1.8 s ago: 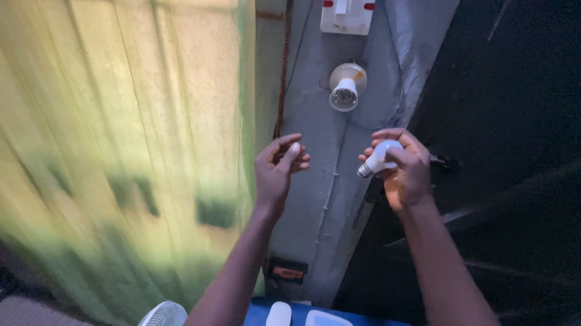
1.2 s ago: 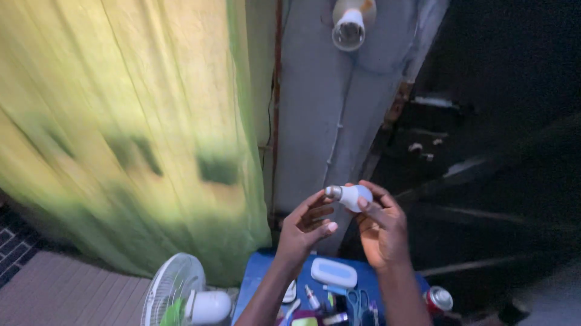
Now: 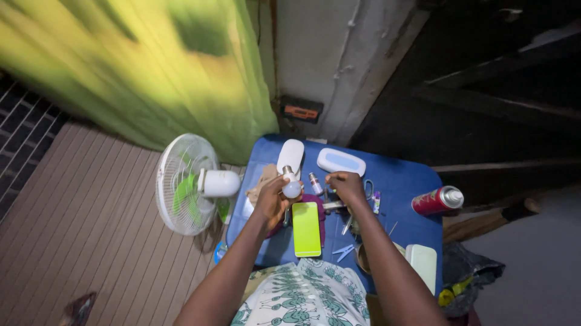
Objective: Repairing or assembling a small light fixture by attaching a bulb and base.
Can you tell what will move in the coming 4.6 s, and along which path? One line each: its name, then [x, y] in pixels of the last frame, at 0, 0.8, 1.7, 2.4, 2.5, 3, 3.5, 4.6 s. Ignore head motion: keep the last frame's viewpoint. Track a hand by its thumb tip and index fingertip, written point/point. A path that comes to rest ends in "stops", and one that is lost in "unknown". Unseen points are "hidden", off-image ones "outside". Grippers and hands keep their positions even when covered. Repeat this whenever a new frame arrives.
round white light bulb: [291, 184] [281, 196] stops
small tubular bulb with red label: [316, 185] [316, 185] [316, 185] [313, 176] [316, 169] [335, 124] [367, 6] outside
left hand: [286, 179]/[293, 176] [281, 191]/[281, 190] [269, 200]/[267, 193] [271, 197]/[272, 188] [279, 190]/[277, 183] [296, 138]/[297, 123] outside outside
right hand: [327, 179]/[326, 178] [327, 174]/[327, 171] [323, 181]/[324, 180] [310, 181]/[318, 185] [314, 174]/[317, 177] [343, 130]/[331, 130] [397, 13]/[361, 28] outside

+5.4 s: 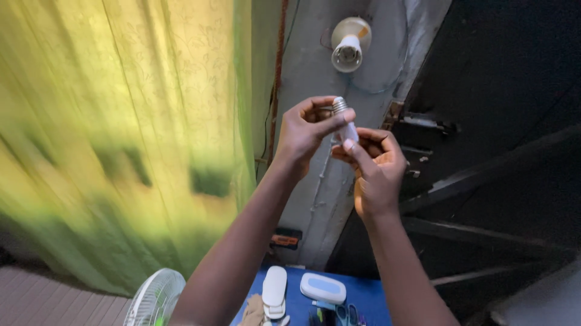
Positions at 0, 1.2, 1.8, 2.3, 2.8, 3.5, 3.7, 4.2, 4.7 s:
small tubular bulb with red label: [345, 122] [352, 77] [348, 76] [343, 74] [350, 71] [351, 67] [351, 69] [346, 70] [345, 67]
left hand: [348, 117]/[340, 103] [337, 56]/[351, 65] [337, 55]/[350, 61] [336, 51]/[347, 55] [340, 51]/[348, 58] [339, 53]/[348, 55] [339, 52]/[348, 55] [339, 50]/[346, 57] [335, 54]/[346, 56]
right hand: [348, 142]/[354, 132] [352, 76]/[362, 75] [347, 73]/[366, 74] [343, 67]/[349, 88] [338, 71]/[357, 75] [342, 60]/[358, 76] [340, 63]/[356, 80] [332, 69]/[354, 78] [336, 74]/[354, 72]

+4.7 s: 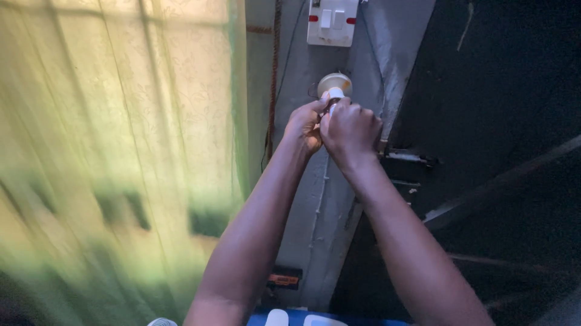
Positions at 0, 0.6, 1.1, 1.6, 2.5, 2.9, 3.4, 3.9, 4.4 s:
small tubular bulb with red label: [334, 108] [337, 109] [332, 122] stops
left hand: [324, 98]/[334, 99] [327, 99]/[335, 100] [309, 109]/[313, 117] [294, 184]/[296, 179] [255, 294]/[260, 300] [255, 290]/[270, 293] stops
right hand: [327, 114]/[342, 112] [328, 111]/[345, 118] [340, 131]/[351, 144] [339, 178]/[338, 184] [318, 259]/[309, 263] [329, 271]/[320, 276] [328, 273]/[320, 278] [325, 273]/[315, 279] [324, 271]/[314, 277]

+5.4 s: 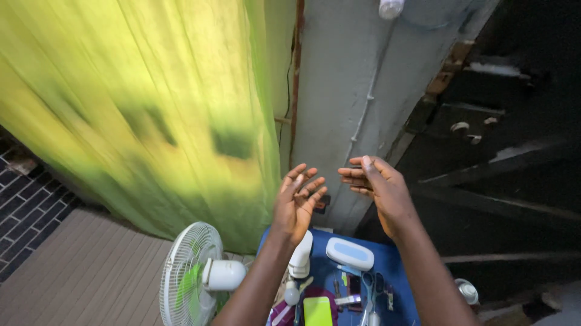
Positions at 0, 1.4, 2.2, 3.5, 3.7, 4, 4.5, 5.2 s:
small tubular bulb with red label: [391, 6] [391, 6] outside outside outside outside outside outside
left hand: [298, 177]/[302, 166] outside outside outside outside outside outside outside
right hand: [367, 159]/[351, 162] outside outside outside outside outside outside outside

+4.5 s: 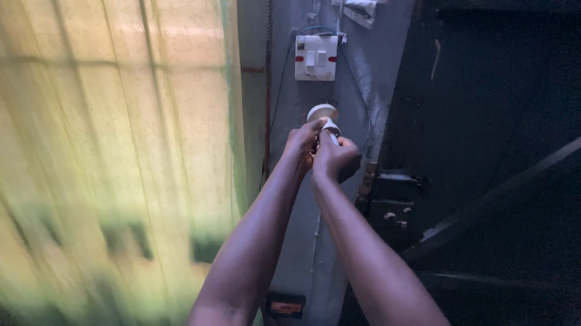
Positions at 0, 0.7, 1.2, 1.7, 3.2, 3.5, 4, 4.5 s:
right hand: [324, 129]/[323, 144] [324, 138]/[335, 135] [323, 142]/[333, 131] [322, 134]/[331, 139] [325, 135]/[336, 140] [324, 144]/[332, 136] [323, 140]/[335, 135] [328, 142]/[335, 137]

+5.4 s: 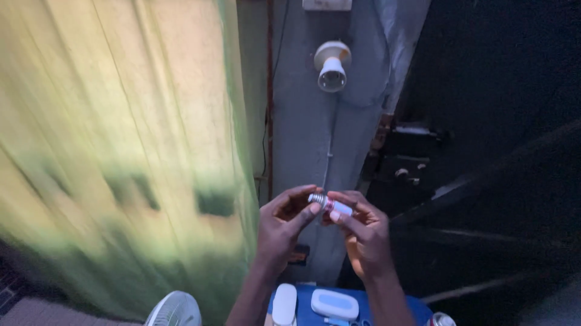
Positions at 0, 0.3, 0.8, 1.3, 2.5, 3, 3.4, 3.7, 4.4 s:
small tubular bulb with red label: [332, 205] [327, 237] [327, 249] [326, 254] [324, 253] [325, 253] [320, 261] [311, 279] [310, 320]
left hand: [315, 206]/[314, 188] [314, 245]/[311, 229] [315, 260]/[313, 242] [316, 265]/[314, 248] [310, 258]/[309, 242] [313, 256]/[312, 246] [307, 261]/[310, 259] [302, 279]/[304, 276] outside/[274, 324]
right hand: [336, 214]/[331, 196] [335, 240]/[336, 229] [334, 252]/[335, 240] [334, 251]/[332, 246] [331, 257]/[330, 244] [331, 251]/[329, 243] [316, 264]/[316, 255] [307, 279]/[307, 275] [315, 319]/[313, 315]

